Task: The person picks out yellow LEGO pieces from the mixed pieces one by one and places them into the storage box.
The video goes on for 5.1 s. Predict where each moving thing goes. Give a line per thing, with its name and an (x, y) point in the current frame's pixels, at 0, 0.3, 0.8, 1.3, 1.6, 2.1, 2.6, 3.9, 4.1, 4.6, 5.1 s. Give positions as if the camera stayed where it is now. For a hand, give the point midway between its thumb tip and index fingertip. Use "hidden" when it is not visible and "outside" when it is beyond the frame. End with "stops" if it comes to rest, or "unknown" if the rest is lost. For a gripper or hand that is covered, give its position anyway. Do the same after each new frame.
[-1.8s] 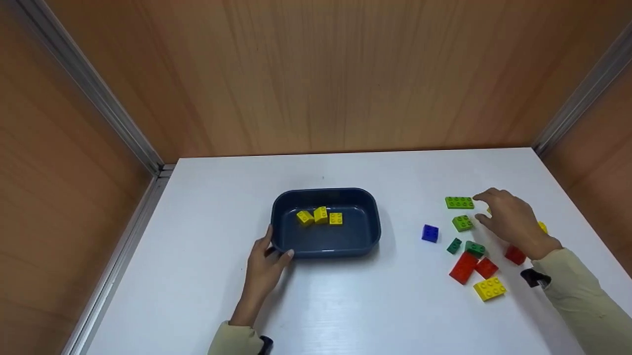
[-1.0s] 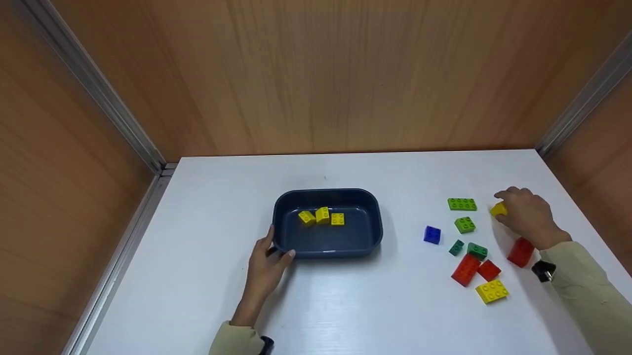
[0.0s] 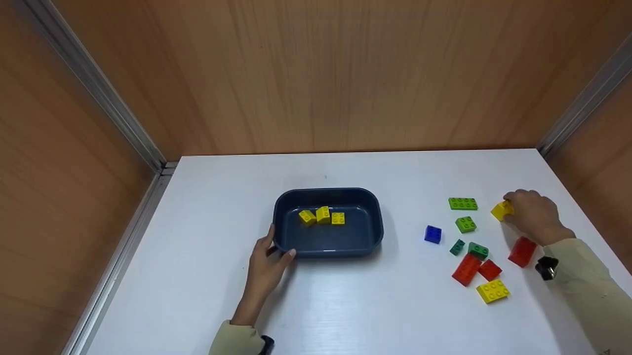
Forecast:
tall yellow LEGO block: (502, 210) (502, 209) (491, 200) (470, 198) (457, 200) (434, 200) (409, 199) (366, 205) (363, 207) (358, 210) (357, 213)
right hand: (500, 210) (500, 208) (488, 200) (465, 198) (454, 199) (429, 200) (403, 198) (361, 202) (357, 203) (352, 204) (350, 207)

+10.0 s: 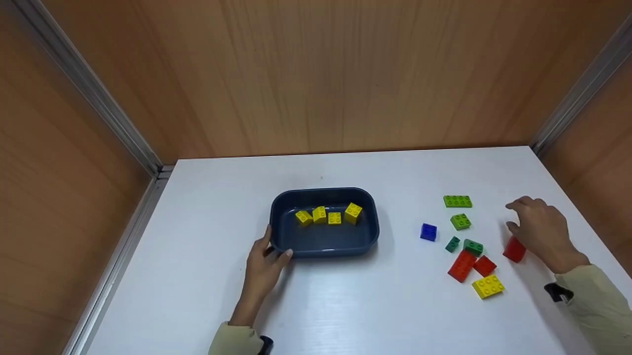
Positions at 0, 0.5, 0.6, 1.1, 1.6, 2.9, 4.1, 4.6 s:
rounded yellow LEGO block: (534, 228) (534, 228) (534, 228) (533, 228) (533, 228) (518, 213) (463, 201) (443, 202)
right hand: (504, 219) (523, 219) (527, 220) (531, 228) (530, 230) (513, 214) (458, 200) (439, 202)

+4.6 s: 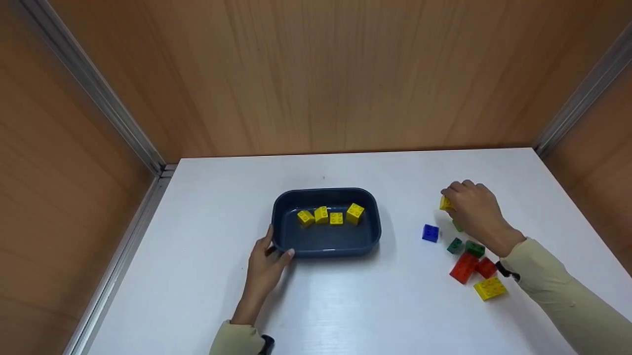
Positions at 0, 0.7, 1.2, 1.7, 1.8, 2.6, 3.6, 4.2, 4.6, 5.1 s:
rounded yellow LEGO block: (445, 203) (417, 202) (400, 202) (378, 204) (374, 205) (349, 211) (321, 226) (312, 235) (309, 236) (310, 239)
right hand: (441, 203) (413, 202) (395, 200) (375, 201) (370, 201) (344, 207) (312, 224) (301, 233) stops

